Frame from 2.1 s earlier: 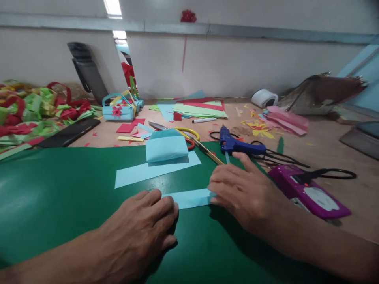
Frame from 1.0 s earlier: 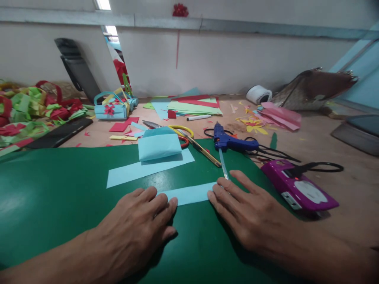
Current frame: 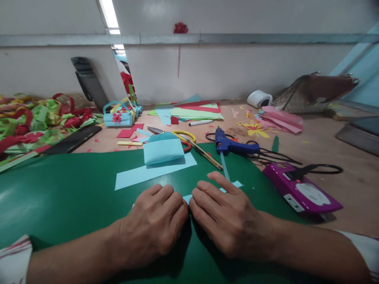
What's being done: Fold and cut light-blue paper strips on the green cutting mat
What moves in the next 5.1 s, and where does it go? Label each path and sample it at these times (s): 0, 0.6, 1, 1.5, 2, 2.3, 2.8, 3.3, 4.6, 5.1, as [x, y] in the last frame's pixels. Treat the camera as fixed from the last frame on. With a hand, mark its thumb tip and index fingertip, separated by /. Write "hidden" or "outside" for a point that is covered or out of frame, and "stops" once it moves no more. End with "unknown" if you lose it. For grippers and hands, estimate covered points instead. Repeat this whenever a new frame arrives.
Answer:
narrow folded light-blue paper strip: [187, 198] [179, 194] [182, 193] [181, 196] stops
left hand: [183, 211]/[179, 220] [163, 202]/[169, 204] [168, 200]/[174, 201] [164, 192]/[161, 207] [160, 189]/[154, 204] [160, 190]/[154, 204] [160, 189]/[155, 202] [158, 192]/[153, 203] stops
right hand: [199, 211]/[193, 208] [211, 194]/[206, 199] [209, 190]/[209, 201] [207, 188]/[213, 200] [205, 185]/[210, 196] [205, 186]/[208, 195] [206, 188]/[209, 198] [206, 185]/[207, 196] [206, 186]/[208, 198] [209, 188]/[208, 197]

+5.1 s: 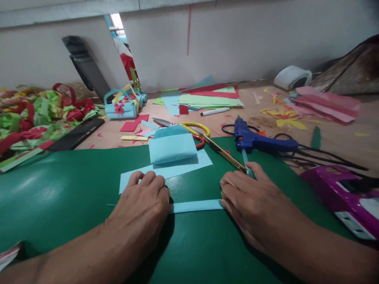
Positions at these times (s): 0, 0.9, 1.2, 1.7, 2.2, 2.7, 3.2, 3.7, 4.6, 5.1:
narrow folded light-blue paper strip: [195, 206] [194, 207] [193, 207] [193, 207] [182, 209] [193, 208] [184, 208] [194, 214] [178, 213] [179, 213]
left hand: [166, 198]/[161, 208] [163, 210]/[191, 208] [167, 215]/[191, 209] [163, 212]/[190, 210] [165, 212]/[181, 205] [162, 212]/[178, 207] [154, 206]/[164, 198] [178, 215]/[173, 227] [153, 214]/[146, 230] [152, 215]/[143, 229]
right hand: [229, 197]/[228, 208] [211, 219]/[184, 206] [219, 220]/[200, 210] [261, 222]/[238, 210] [204, 220]/[192, 212] [258, 214]/[242, 217] [210, 204]/[209, 200] [208, 216]/[207, 214] [202, 205]/[212, 216] [203, 202]/[215, 217]

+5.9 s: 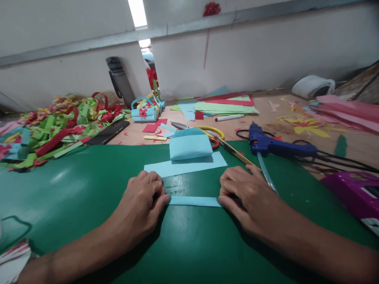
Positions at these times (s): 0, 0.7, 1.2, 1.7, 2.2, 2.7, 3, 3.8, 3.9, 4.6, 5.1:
narrow folded light-blue paper strip: [195, 201] [196, 201] [205, 202] [206, 202] [207, 201] [221, 203] [220, 206] [212, 205] [211, 205] [206, 199] [216, 198]
left hand: [167, 193]/[161, 205] [168, 194]/[160, 205] [168, 199]/[195, 185] [168, 209]/[193, 194] [138, 207]/[155, 198] [217, 250]/[219, 207] [222, 264]/[223, 205] [168, 237]/[179, 216] [162, 239]/[174, 218] [185, 224]/[191, 209] [196, 224]/[198, 203]
right hand: [221, 193]/[230, 205] [220, 192]/[229, 205] [221, 195]/[222, 199] [222, 196]/[222, 200] [222, 196]/[221, 200] [229, 191]/[229, 198] [232, 210]/[226, 207] [288, 226]/[258, 216] [296, 226]/[261, 215] [255, 212]/[236, 204] [267, 208]/[249, 206]

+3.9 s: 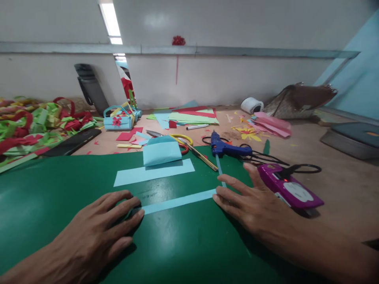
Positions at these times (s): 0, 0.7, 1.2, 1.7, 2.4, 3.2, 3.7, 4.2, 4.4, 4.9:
narrow folded light-blue paper strip: [179, 201] [174, 196] [184, 195] [183, 194] [177, 194] [168, 179] [172, 181] [172, 169] stops
wide light-blue paper strip: [155, 172] [155, 172] [155, 172] [155, 172] [155, 172] [171, 187] [181, 198] [175, 196] [176, 197] [174, 200]
folded light-blue paper bag body: [162, 151] [162, 151] [162, 151] [162, 151] [168, 163] [169, 157] [160, 158] stops
left hand: [134, 240]/[146, 218] [155, 220]/[160, 207] [166, 219]/[169, 201] [142, 215]/[141, 209] [146, 177]/[148, 180] [136, 164]/[136, 172] [149, 213]/[156, 219] [153, 206]/[160, 207] [152, 205]/[159, 208] [162, 208]/[164, 217]
right hand: [236, 204]/[216, 202] [210, 199]/[198, 196] [219, 196]/[209, 197] unknown

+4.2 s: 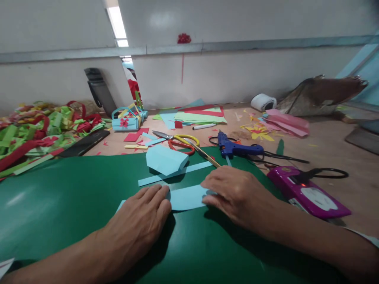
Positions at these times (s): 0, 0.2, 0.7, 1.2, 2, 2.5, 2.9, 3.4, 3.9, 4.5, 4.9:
left hand: [159, 208]/[166, 208] [158, 207]/[165, 210] [168, 211]/[170, 219] [167, 201]/[164, 215] [162, 197]/[159, 208] [162, 198]/[159, 208] [162, 196]/[157, 208] [162, 195]/[158, 206] [162, 195]/[158, 207] [161, 204]/[183, 203] [163, 209]/[185, 206]
right hand: [203, 196]/[207, 196] [204, 206]/[208, 210] [204, 204]/[212, 216] [211, 198]/[219, 212] [210, 194]/[218, 207] [210, 193]/[217, 207] [209, 193]/[216, 207] [211, 194]/[217, 207] [213, 198]/[216, 207] [205, 211]/[180, 201] [208, 215]/[184, 207]

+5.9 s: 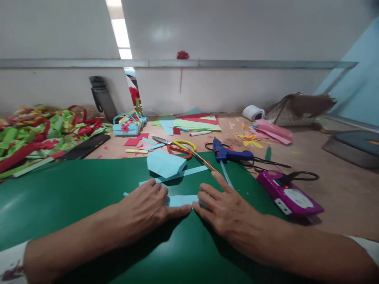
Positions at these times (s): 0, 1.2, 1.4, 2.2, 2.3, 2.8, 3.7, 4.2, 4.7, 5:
wide light-blue paper strip: [179, 201] [173, 201] [167, 201] [165, 201] [165, 201] [165, 200] [176, 201] [176, 200] [175, 201] [179, 200]
left hand: [166, 208]/[192, 207] [162, 205]/[159, 210] [148, 201]/[142, 213] [140, 200]/[134, 211] [140, 200]/[134, 209] [140, 200]/[136, 209] [141, 206]/[172, 198] [143, 206]/[179, 203] [94, 227]/[132, 210] [161, 228]/[170, 210]
right hand: [205, 213]/[198, 208] [183, 199]/[190, 205] [184, 198]/[191, 204] [184, 195]/[190, 203] [184, 195]/[190, 203] [184, 195]/[190, 203] [187, 197]/[189, 203] stops

